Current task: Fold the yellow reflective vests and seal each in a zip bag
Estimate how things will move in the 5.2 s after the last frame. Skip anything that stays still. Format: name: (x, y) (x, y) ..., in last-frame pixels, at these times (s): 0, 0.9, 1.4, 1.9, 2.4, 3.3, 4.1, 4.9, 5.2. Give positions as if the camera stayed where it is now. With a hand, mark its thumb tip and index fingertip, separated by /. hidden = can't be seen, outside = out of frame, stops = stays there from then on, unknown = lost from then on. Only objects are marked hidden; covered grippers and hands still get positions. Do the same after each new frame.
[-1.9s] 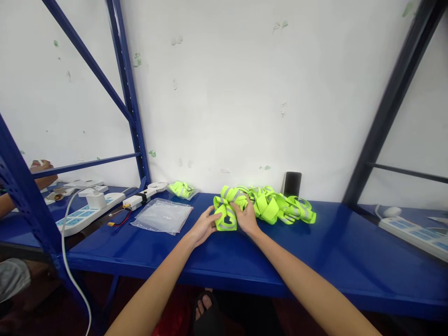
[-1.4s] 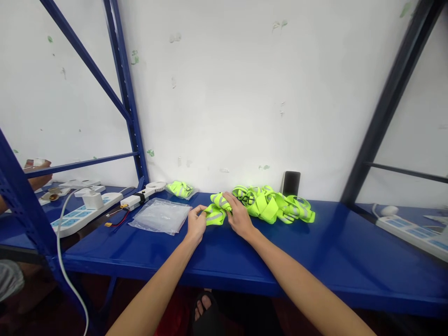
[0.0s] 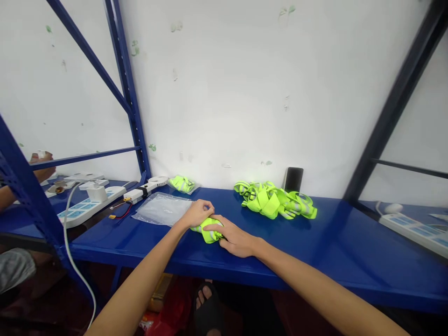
yellow reflective vest: (210, 230) (215, 221) (213, 215) (212, 209) (209, 207) (207, 206) (204, 213) (208, 213) (204, 214)
clear zip bag: (162, 209) (162, 209) (162, 209) (166, 209) (168, 209) (169, 212) (172, 219) (174, 224) (181, 221)
left hand: (213, 212)/(214, 216) (208, 205)/(212, 204) (205, 205)/(209, 205) (187, 227)/(195, 201) (188, 224)/(190, 202) (202, 219)/(200, 195) (203, 228)/(200, 200) (213, 221)/(211, 200) (213, 227)/(210, 201)
right hand: (221, 242)/(203, 231) (214, 214)/(216, 200) (209, 217)/(206, 202) (214, 205)/(214, 199) (214, 203)/(216, 197) (211, 203)/(215, 194) (205, 212)/(207, 200) (209, 203)/(215, 203) (209, 206)/(210, 204)

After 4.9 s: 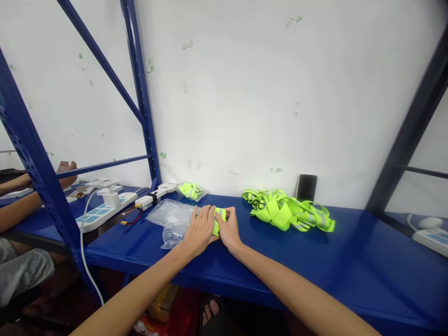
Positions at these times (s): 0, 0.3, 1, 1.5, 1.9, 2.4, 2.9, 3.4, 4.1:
yellow reflective vest: (216, 222) (212, 223) (185, 242) (175, 264) (176, 267) (181, 257) stops
clear zip bag: (182, 232) (189, 230) (186, 243) (180, 263) (183, 264) (185, 253) (181, 255) stops
left hand: (221, 231)/(219, 208) (221, 237)/(218, 209) (224, 251)/(220, 221) (201, 218)/(199, 227) (204, 225)/(197, 239) (198, 216)/(197, 225) (203, 217)/(198, 225) (203, 221)/(200, 229) (204, 222)/(204, 230)
right hand: (217, 212)/(223, 211) (217, 215)/(218, 213) (202, 242)/(204, 247) (199, 240)/(197, 249) (205, 237)/(208, 243) (204, 231)/(204, 227) (204, 229)/(204, 233) stops

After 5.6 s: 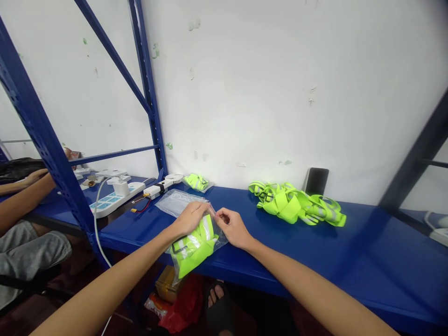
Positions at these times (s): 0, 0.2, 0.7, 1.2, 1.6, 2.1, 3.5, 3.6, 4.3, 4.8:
yellow reflective vest: (194, 246) (196, 246) (193, 243) (192, 242) (192, 240) (188, 244) (186, 268) (186, 267) (199, 243) (234, 178)
clear zip bag: (195, 245) (196, 244) (193, 241) (193, 240) (192, 238) (188, 243) (185, 265) (184, 264) (198, 240) (234, 178)
left hand: (210, 206)/(216, 220) (214, 212)/(216, 219) (206, 201)/(209, 213) (202, 200)/(203, 213) (205, 203)/(206, 211) (206, 211)/(204, 216) (204, 225)/(202, 230) (205, 225)/(202, 230) (191, 193)/(191, 194) (188, 211)/(191, 208)
right hand: (215, 217)/(216, 221) (216, 216)/(218, 220) (216, 215)/(216, 220) (213, 216)/(216, 221) (214, 217)/(213, 220) (212, 221)/(212, 223) (207, 231)/(210, 231) (207, 231)/(210, 231) (217, 211)/(219, 212) (221, 208)/(221, 203)

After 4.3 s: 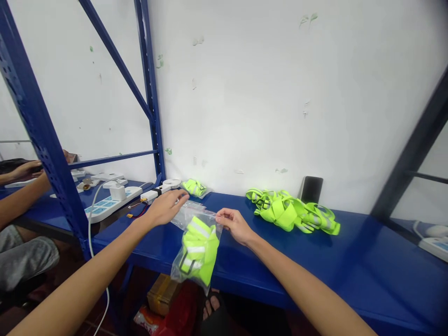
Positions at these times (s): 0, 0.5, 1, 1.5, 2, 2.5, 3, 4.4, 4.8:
yellow reflective vest: (199, 250) (233, 185) (235, 198) (217, 191) stops
clear zip bag: (198, 247) (233, 185) (235, 198) (218, 191) stops
clear zip bag: (183, 213) (183, 213) (183, 213) (183, 213) (179, 211) (186, 219) (187, 223) (175, 220) (175, 220)
yellow reflective vest: hidden hidden hidden hidden (273, 205) (268, 205) (257, 147) (225, 252) (211, 241)
left hand: (190, 199)/(190, 200) (186, 217)/(188, 215) (187, 218)/(189, 215) (187, 217)/(189, 214) (188, 219)/(188, 218) (198, 229)/(198, 224) (196, 215)/(196, 215) (219, 211)/(210, 206) (218, 192)/(219, 190)
right hand: (216, 218)/(217, 219) (219, 215)/(219, 210) (232, 205)/(235, 197) (214, 209)/(210, 198) (248, 200)/(247, 195) (256, 200)/(258, 194) (266, 120)/(267, 129) (260, 184)/(245, 182) (230, 193)/(226, 190)

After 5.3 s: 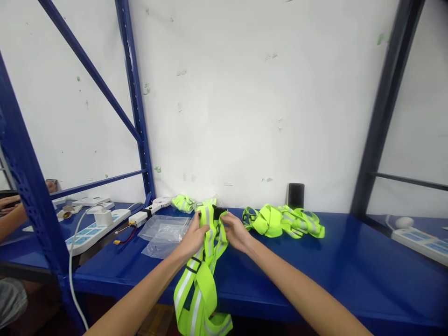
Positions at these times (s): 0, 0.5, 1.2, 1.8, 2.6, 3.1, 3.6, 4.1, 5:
yellow reflective vest: (203, 266) (207, 274) (197, 267) (209, 266) (215, 286) (220, 273) (221, 266) (217, 278) (214, 270)
left hand: (210, 225)/(209, 212) (214, 230)/(210, 211) (201, 225)/(198, 205) (213, 229)/(209, 221) (213, 251)/(218, 235) (205, 225)/(201, 219) (204, 225)/(198, 216) (214, 231)/(207, 219) (207, 220)/(201, 215)
right hand: (222, 217)/(220, 212) (225, 218)/(227, 215) (216, 237)/(212, 226) (223, 222)/(220, 217) (220, 219)/(213, 234) (212, 249)/(214, 210) (217, 224)/(218, 227) (209, 237)/(211, 228) (202, 273)/(195, 260)

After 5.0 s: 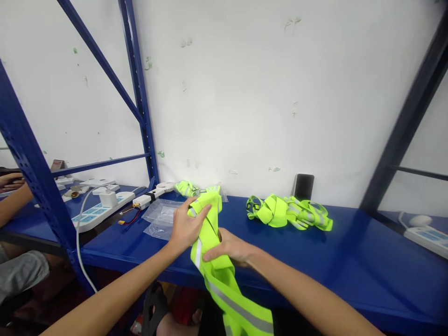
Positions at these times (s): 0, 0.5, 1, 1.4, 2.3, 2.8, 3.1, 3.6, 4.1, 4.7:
yellow reflective vest: (216, 254) (189, 244) (212, 219) (220, 245) (225, 248) (233, 243) (234, 242) (230, 242) (230, 244) (229, 224)
left hand: (210, 204)/(204, 199) (190, 187)/(186, 187) (204, 208)/(213, 206) (217, 235)/(217, 234) (225, 238)/(223, 241) (226, 247)/(228, 238) (224, 257)/(227, 225) (224, 252)/(219, 235) (224, 248)/(222, 239) (219, 219)/(218, 208)
right hand: (203, 256)/(196, 243) (185, 269)/(187, 243) (227, 214)/(219, 207) (226, 236)/(224, 235) (235, 293)/(223, 252) (238, 261)/(234, 241) (233, 237)/(237, 239) (227, 227)/(223, 227) (224, 239)/(221, 239) (225, 218)/(227, 215)

